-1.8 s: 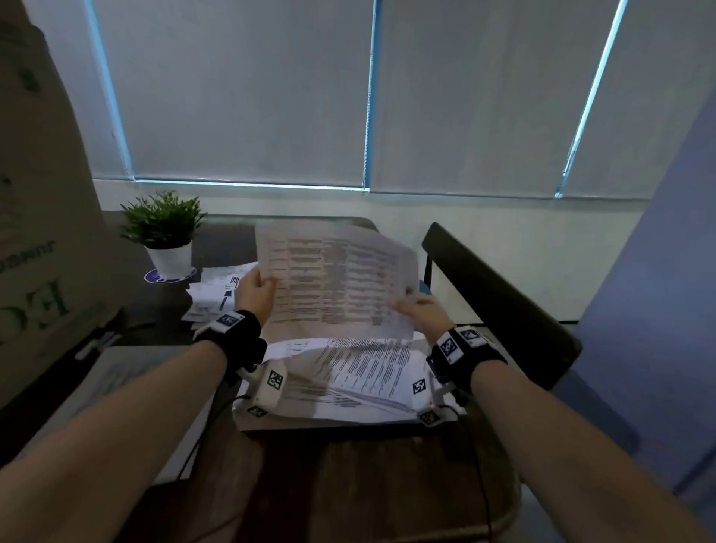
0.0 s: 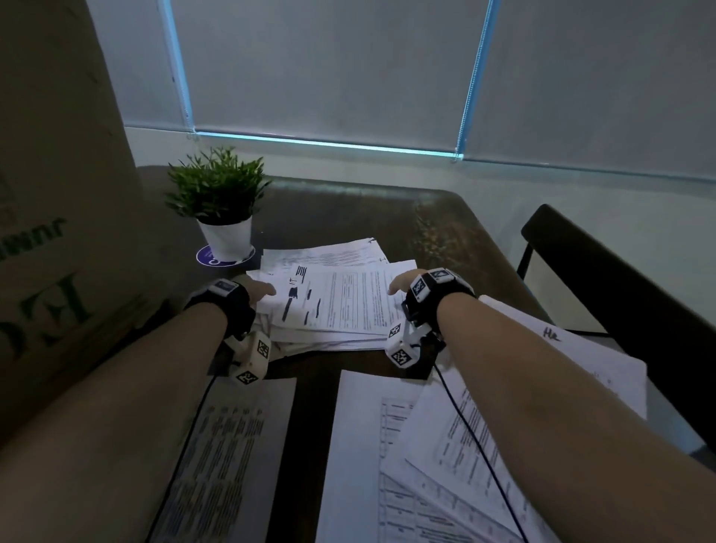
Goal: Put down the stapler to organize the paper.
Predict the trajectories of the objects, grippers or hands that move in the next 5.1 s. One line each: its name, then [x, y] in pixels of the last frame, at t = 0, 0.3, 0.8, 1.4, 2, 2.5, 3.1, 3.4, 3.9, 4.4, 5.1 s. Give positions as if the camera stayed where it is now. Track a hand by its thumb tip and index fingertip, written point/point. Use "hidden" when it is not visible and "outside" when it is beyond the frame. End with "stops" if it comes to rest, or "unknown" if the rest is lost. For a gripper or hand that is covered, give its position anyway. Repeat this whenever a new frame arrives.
redacted documents marked IT: [333, 299] [324, 300] [327, 250] [333, 280] [325, 261] [324, 257] [413, 194] [584, 294] [629, 404] [587, 471] [617, 435]
left hand: [273, 294]/[246, 289] [268, 309]/[252, 301] [271, 263]/[261, 266] [262, 250]/[258, 241] [271, 254]/[248, 249] [267, 271]/[267, 268] [342, 200]/[348, 181] [460, 243]/[460, 218] [492, 341]/[479, 332] [482, 410]/[437, 374] [500, 330]/[501, 307]
right hand: [398, 295]/[396, 288] [385, 296]/[383, 299] [390, 256]/[388, 252] [390, 272]/[403, 249] [376, 258]/[385, 245] [377, 257]/[382, 249] [470, 270]/[469, 250] [565, 326]/[562, 284] [628, 422]/[644, 416] [639, 451]/[636, 439] [655, 356]/[641, 350]

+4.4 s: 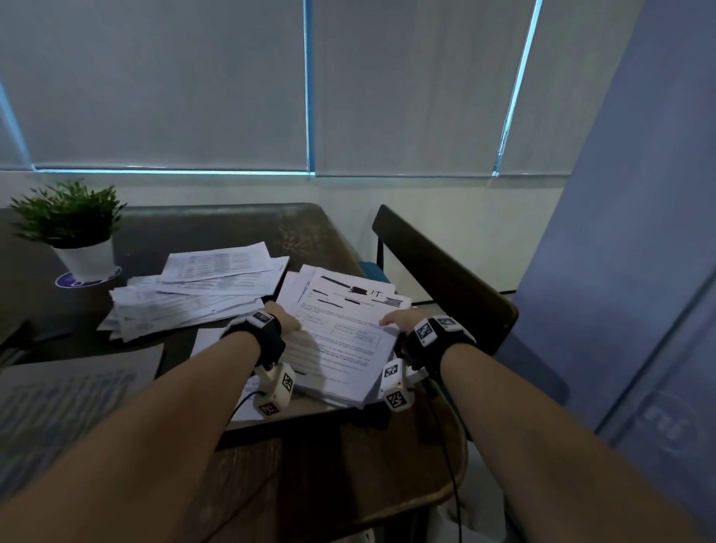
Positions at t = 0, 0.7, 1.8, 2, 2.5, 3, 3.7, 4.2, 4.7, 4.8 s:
redacted documents marked IT: [341, 334] [333, 300] [324, 279] [345, 262] [336, 290] [343, 284] [320, 287] [322, 299] [331, 288] [329, 283]
left hand: [296, 326]/[270, 315] [289, 269]/[288, 256] [284, 290]/[287, 273] [302, 268]/[303, 252] [284, 274]/[278, 255] [281, 266]/[295, 245] [269, 263]/[266, 252] [261, 274]/[259, 265] [339, 233]/[318, 200] [343, 232]/[330, 216]
right hand: [380, 323]/[391, 324] [371, 267]/[375, 269] [331, 299]/[342, 289] [329, 269]/[345, 263] [361, 256]/[404, 211] [398, 229]/[411, 187] [346, 243]/[340, 199] [342, 275]/[347, 259] [340, 241]/[332, 226] [337, 237]/[329, 227]

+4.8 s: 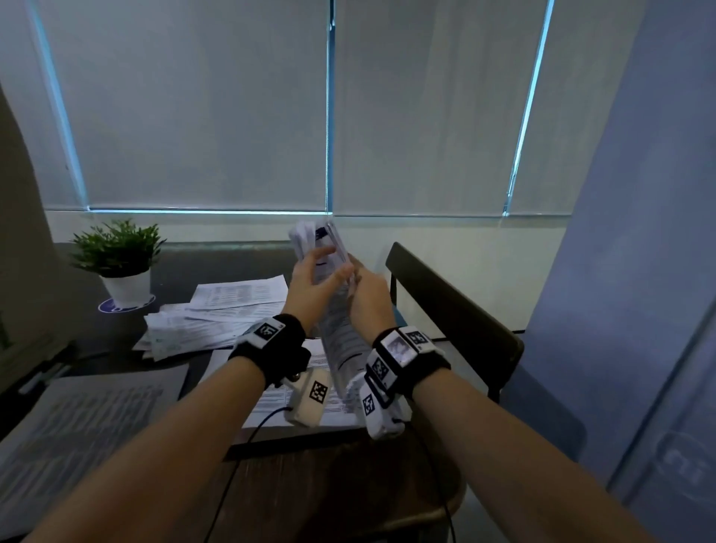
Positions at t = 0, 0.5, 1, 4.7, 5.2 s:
redacted documents marked IT: [338, 308] [325, 308] [329, 302] [296, 357] [296, 357]
left hand: [351, 262]/[341, 250] [333, 265]/[329, 273] [322, 257]/[318, 238] [165, 320]/[170, 319] unknown
right hand: [347, 268]/[340, 259] [340, 287]/[340, 248] [352, 279]/[354, 262] [229, 282]/[218, 287] unknown

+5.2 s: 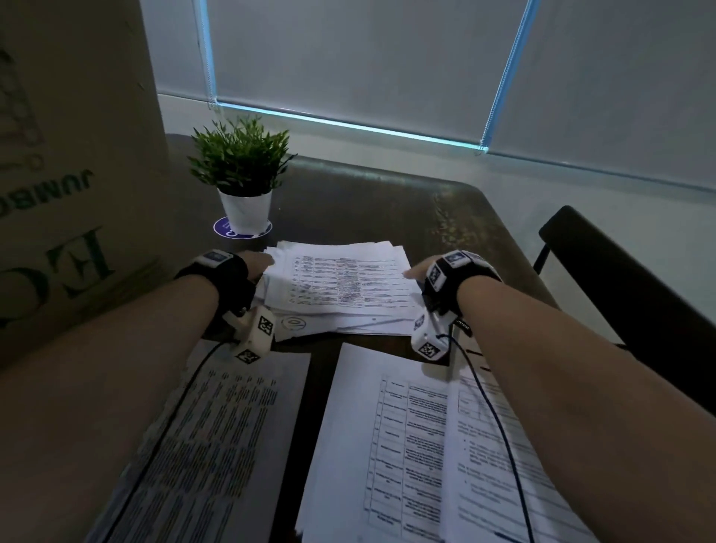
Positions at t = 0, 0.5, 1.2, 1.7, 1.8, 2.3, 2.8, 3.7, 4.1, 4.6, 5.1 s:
thick stack of printed sheets: [339, 274] [337, 271] [378, 175] [356, 216] [350, 209] [351, 196] [353, 216] [384, 178] [575, 213] [606, 367] [537, 328]

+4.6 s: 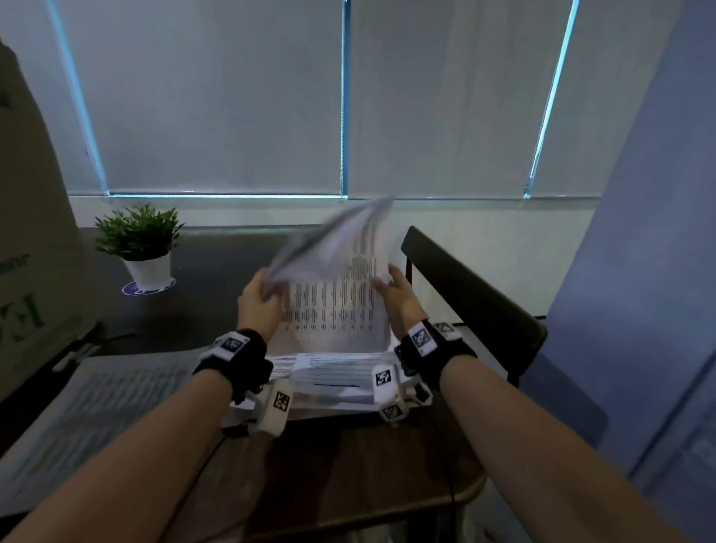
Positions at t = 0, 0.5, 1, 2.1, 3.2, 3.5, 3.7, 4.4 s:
thick stack of printed sheets: [332, 282] [314, 277] [329, 243] [323, 312] [326, 333] [324, 291] [332, 245] [360, 294]
left hand: [280, 287]/[285, 277] [278, 299]/[274, 291] [286, 254]/[279, 255] [273, 322]/[280, 320] [280, 328]/[285, 339] [275, 301]/[271, 291] [277, 254]/[278, 245] [312, 299]/[324, 266]
right hand: [372, 281]/[370, 267] [386, 291]/[387, 286] [370, 277]/[380, 262] [382, 307]/[385, 319] [368, 336]/[378, 339] [361, 291]/[374, 293] [372, 245]/[372, 236] [370, 314]/[371, 305]

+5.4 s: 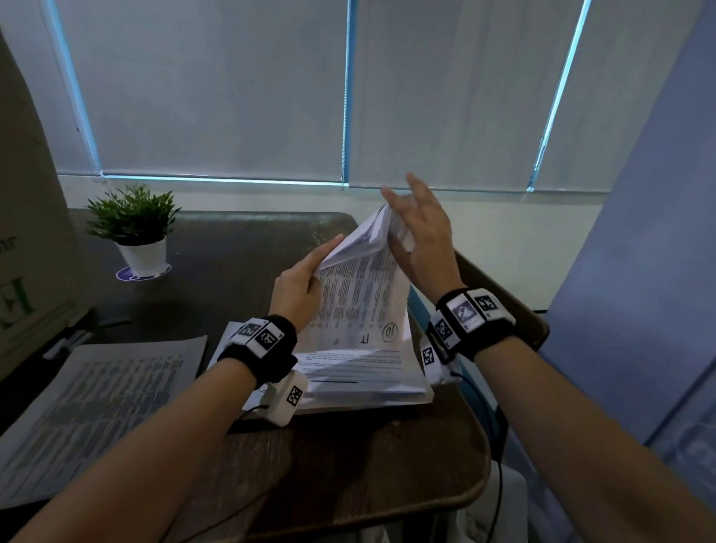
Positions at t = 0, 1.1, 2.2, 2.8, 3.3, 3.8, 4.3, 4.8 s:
thick stack of printed sheets: [358, 286] [346, 297] [350, 334] [353, 341] stops
thin stack of printed table sheets: [98, 409] [98, 409] [123, 396] [103, 424] outside outside outside [35, 338]
left hand: [321, 268]/[336, 236] [298, 314]/[306, 325] [60, 367]/[59, 367] [74, 433]/[40, 418] outside outside outside/[16, 326] [21, 347]/[17, 347]
right hand: [386, 230]/[391, 187] [389, 312]/[390, 308] [395, 338]/[401, 334] [151, 422]/[155, 412] [152, 297]/[210, 280] [134, 297]/[166, 279] [105, 322]/[128, 304] [135, 351]/[158, 335]

